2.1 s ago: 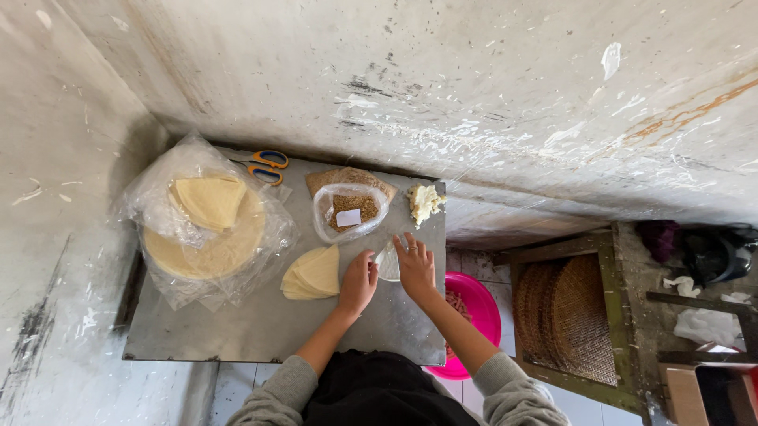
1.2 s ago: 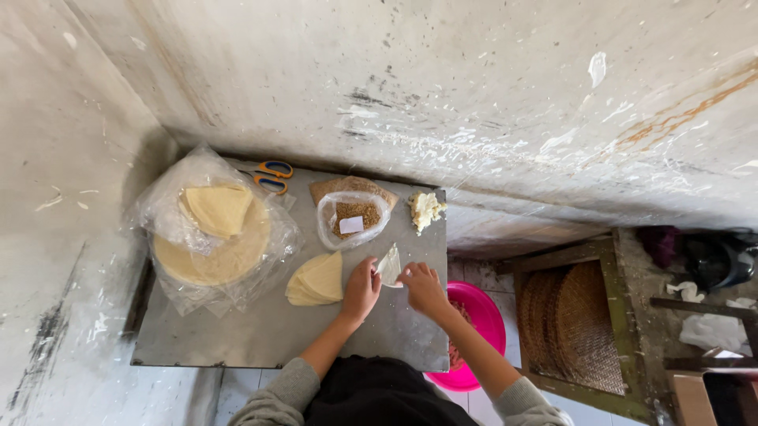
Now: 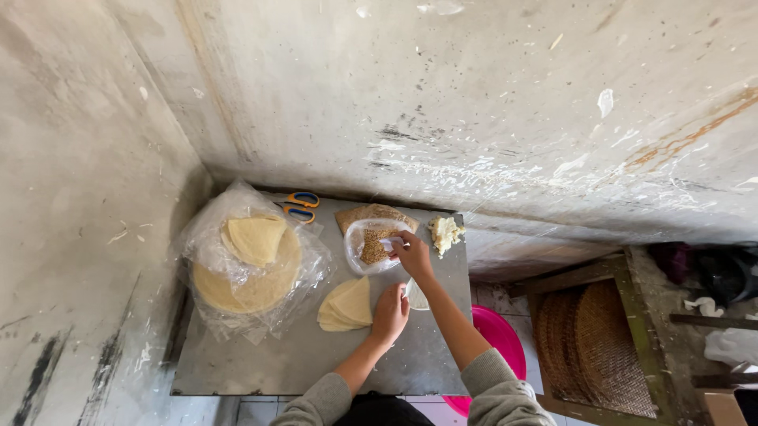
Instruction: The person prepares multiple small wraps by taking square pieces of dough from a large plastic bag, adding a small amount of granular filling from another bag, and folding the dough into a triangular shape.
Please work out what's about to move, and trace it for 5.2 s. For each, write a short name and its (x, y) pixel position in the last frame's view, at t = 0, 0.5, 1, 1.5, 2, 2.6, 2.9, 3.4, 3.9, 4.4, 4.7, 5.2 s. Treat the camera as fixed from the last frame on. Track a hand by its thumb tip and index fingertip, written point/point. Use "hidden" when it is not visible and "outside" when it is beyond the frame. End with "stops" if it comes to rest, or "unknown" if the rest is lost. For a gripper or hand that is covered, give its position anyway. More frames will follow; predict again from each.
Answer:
small white paper scoop: (390, 244) (397, 245) (386, 251) (400, 258) (419, 297) (395, 250) (387, 248) (372, 245) stops
right hand: (394, 242)/(391, 236) (401, 243)/(399, 238) (387, 240)/(385, 240) (402, 255)/(398, 255) (426, 295)/(425, 291) (400, 247)/(399, 238) (389, 238)/(388, 234) (430, 285)/(436, 282) (424, 303)/(432, 297) (422, 298)/(423, 291) stops

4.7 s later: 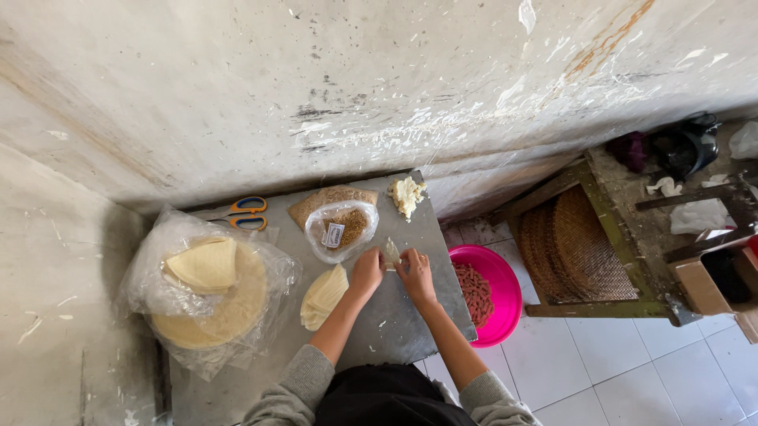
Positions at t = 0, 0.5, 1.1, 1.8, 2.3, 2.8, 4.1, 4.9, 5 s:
triangular dough wrapper: (391, 257) (391, 254) (391, 252) (392, 250) (390, 239) (386, 243) hidden hidden hidden
triangular dough wrapper: hidden hidden hidden hidden hidden hidden (383, 266) (392, 282) (392, 282)
left hand: (384, 260)/(382, 257) (384, 266)/(382, 262) (386, 261)/(386, 257) (381, 260)/(385, 250) (374, 246)/(381, 221) (326, 295)/(320, 278) (371, 272)/(370, 261) (390, 307)/(389, 290) (385, 301)/(381, 284)
right hand: (397, 264)/(401, 258) (397, 268)/(399, 264) (399, 265)/(399, 259) (405, 265)/(399, 253) (403, 249)/(392, 226) (396, 252)/(388, 242) (488, 264)/(493, 254) (407, 259)/(414, 256) (399, 281)/(411, 275)

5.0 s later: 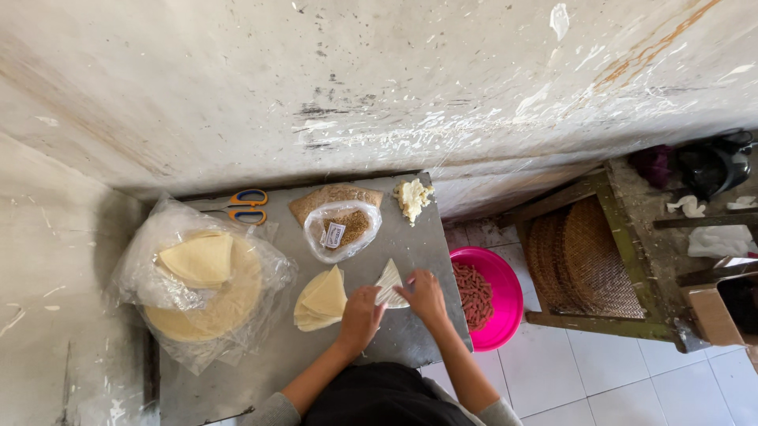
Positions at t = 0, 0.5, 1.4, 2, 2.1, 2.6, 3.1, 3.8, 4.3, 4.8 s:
left hand: (383, 306)/(380, 289) (381, 297)/(372, 285) stops
right hand: (399, 286)/(412, 280) (401, 289)/(410, 279) (430, 241)/(425, 220) (430, 238)/(414, 231) (426, 253)/(408, 244) (422, 285)/(405, 265) (419, 286)/(404, 263) (418, 287)/(401, 261) (421, 289)/(401, 267) (414, 285)/(395, 262)

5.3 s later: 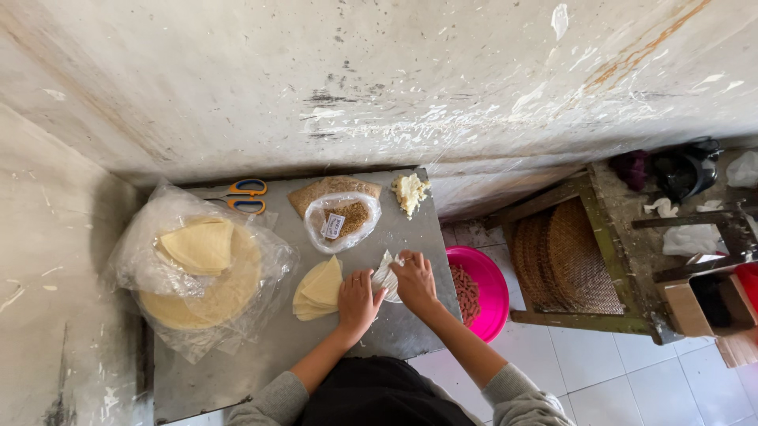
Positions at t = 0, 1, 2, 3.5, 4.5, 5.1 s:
small white paper scoop: (334, 225) (334, 225) (334, 225) (334, 225) (331, 230) (358, 208)
left hand: (385, 289)/(371, 271) (384, 289)/(370, 272) (384, 289)/(371, 271) (384, 290)/(371, 273) (381, 290)/(372, 279) (385, 291)/(375, 286)
right hand: (401, 276)/(389, 258) (424, 244)/(412, 221) (406, 273)/(388, 254) (416, 286)/(400, 267) (330, 240)/(333, 221) (363, 214)/(368, 204)

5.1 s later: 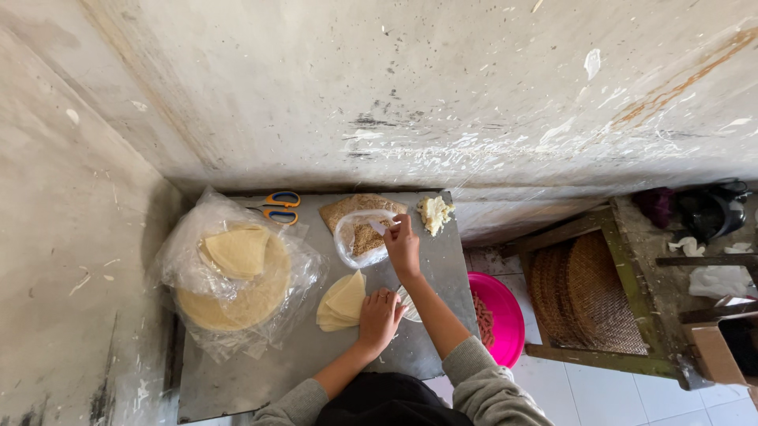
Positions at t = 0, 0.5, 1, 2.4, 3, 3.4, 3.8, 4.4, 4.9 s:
small white paper scoop: (384, 225) (383, 235) (377, 234) (434, 307) (435, 308) (442, 310) (426, 304) (416, 297) (414, 298)
left hand: (405, 307)/(396, 302) (405, 308)/(396, 303) (401, 308)/(395, 299) (410, 311)/(402, 304) (413, 311)/(406, 303) (420, 314)/(413, 304) (400, 303)/(393, 298) (390, 299)/(388, 292) (393, 311)/(389, 301)
right hand: (387, 231)/(394, 221) (388, 238)/(401, 223) (380, 230)/(391, 219) (439, 303)/(449, 297) (444, 305)/(456, 298) (452, 309)/(465, 303) (430, 297)/(441, 288) (417, 292)/(427, 280) (419, 291)/(423, 275)

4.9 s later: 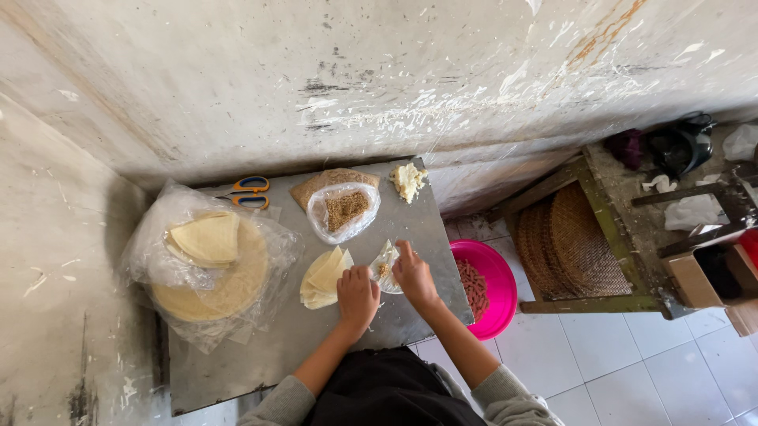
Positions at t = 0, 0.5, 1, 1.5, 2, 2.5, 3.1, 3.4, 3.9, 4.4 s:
small white paper scoop: (392, 267) (350, 217) (383, 277) (383, 281) (359, 215) (350, 211) stops
left hand: (374, 283)/(369, 274) (390, 311)/(391, 290) (398, 321)/(400, 293) (398, 320)/(400, 293) (378, 298)/(372, 288) (381, 286)/(371, 281) (387, 288)/(385, 279) (391, 291)/(388, 280) (384, 283)/(388, 278) (386, 273)/(389, 268)
right hand: (396, 260)/(399, 244) (357, 211)/(358, 201) (389, 260)/(387, 245) (381, 264)/(383, 246) (365, 205)/(365, 205) (395, 237)/(400, 232) (406, 285)/(414, 280) (402, 283)/(409, 273) (402, 289)/(407, 277) (403, 275)/(405, 271)

